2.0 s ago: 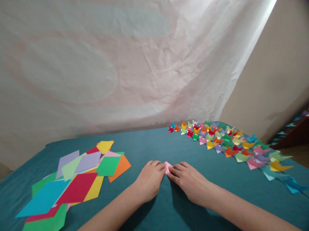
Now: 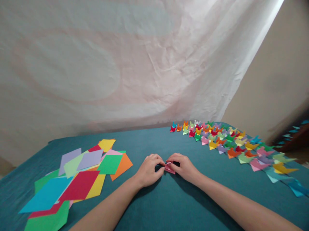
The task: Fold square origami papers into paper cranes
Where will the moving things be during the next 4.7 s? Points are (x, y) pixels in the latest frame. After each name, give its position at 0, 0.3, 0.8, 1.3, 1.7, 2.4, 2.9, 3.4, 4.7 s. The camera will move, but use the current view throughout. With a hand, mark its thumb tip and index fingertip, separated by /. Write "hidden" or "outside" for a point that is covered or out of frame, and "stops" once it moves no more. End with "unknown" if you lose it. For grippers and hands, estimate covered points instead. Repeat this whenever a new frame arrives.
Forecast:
left hand: (164, 169)/(167, 168) (164, 167)/(166, 168) (166, 168)/(167, 168) (168, 167)/(167, 166) (169, 166)/(168, 162) (171, 167)/(170, 160) (170, 166)/(170, 160) (169, 165)/(172, 161) (168, 164)/(169, 166)

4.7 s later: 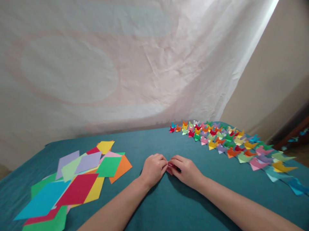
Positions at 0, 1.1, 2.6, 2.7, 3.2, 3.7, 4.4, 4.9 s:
left hand: (168, 165)/(168, 167) (166, 167)/(167, 168) (161, 165)/(169, 165) (161, 165)/(170, 166) (164, 166)/(170, 166) (163, 166)/(168, 167) (169, 173)/(171, 171) (164, 179)/(169, 180)
right hand: (171, 168)/(168, 168) (170, 169)/(169, 168) (178, 172)/(169, 171) (179, 173)/(169, 172) (182, 180)/(167, 171) (189, 184)/(170, 179) (189, 181)/(170, 181) (177, 165)/(173, 165)

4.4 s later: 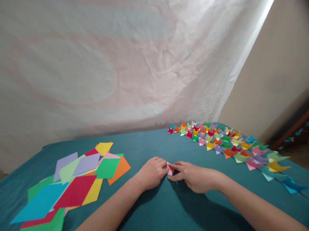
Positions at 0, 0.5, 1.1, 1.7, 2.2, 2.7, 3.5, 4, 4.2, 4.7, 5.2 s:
pink folded origami paper: (170, 169) (169, 169) (169, 168) (168, 162) (168, 161) (169, 163) (169, 165) stops
left hand: (167, 173)/(169, 172) (163, 180)/(168, 180) (165, 166)/(169, 161) (166, 159)/(164, 160) (167, 163)/(167, 160) (168, 169)/(169, 167) (167, 169)/(168, 168) (167, 169)/(168, 167) (167, 169)/(168, 165) (168, 166)/(169, 162) (166, 167)/(169, 162)
right hand: (187, 182)/(169, 182) (176, 166)/(172, 166) (170, 171)/(172, 165) (170, 166)/(171, 168) (174, 163)/(170, 163) (171, 166)/(171, 168) (180, 169)/(172, 168) (179, 168)/(172, 168) (179, 168)/(172, 168) (176, 169)/(171, 168) (175, 169)/(169, 166)

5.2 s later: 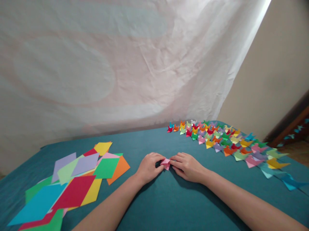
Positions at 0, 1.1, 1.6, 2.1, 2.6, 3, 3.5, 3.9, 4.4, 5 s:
right hand: (174, 168)/(168, 165) (170, 160)/(167, 159) (167, 161)/(166, 160) stops

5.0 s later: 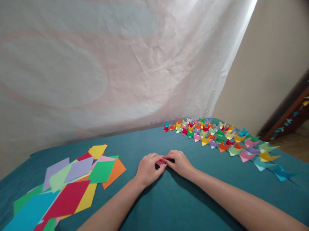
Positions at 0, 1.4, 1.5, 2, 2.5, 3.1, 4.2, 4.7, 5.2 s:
left hand: (165, 165)/(166, 159) (163, 164)/(166, 163) (163, 164)/(166, 162) (163, 165)/(167, 163) (163, 166)/(167, 164) (162, 169)/(167, 163) (160, 165)/(168, 165) (161, 166)/(167, 169) (160, 166)/(168, 166)
right hand: (164, 160)/(163, 161) (169, 160)/(167, 162) (171, 163)/(167, 164) (169, 166)/(168, 166) (169, 167)/(168, 166) (171, 168)/(166, 167) (173, 164)/(164, 164) (172, 168)/(165, 169) (172, 174)/(164, 177)

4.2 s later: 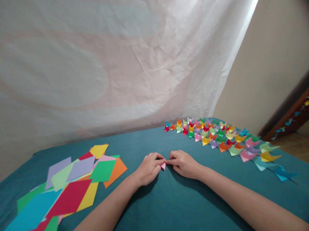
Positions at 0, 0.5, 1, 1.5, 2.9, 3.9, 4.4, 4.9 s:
left hand: (161, 164)/(169, 164) (162, 165)/(168, 169) (161, 166)/(169, 165) (161, 166)/(168, 164) (161, 168)/(169, 161) (160, 165)/(161, 164) (156, 168)/(161, 161) (159, 167)/(163, 163)
right hand: (174, 163)/(165, 164) (173, 167)/(165, 168) (172, 173)/(165, 176) (174, 162)/(166, 164) (165, 163)/(163, 164) stops

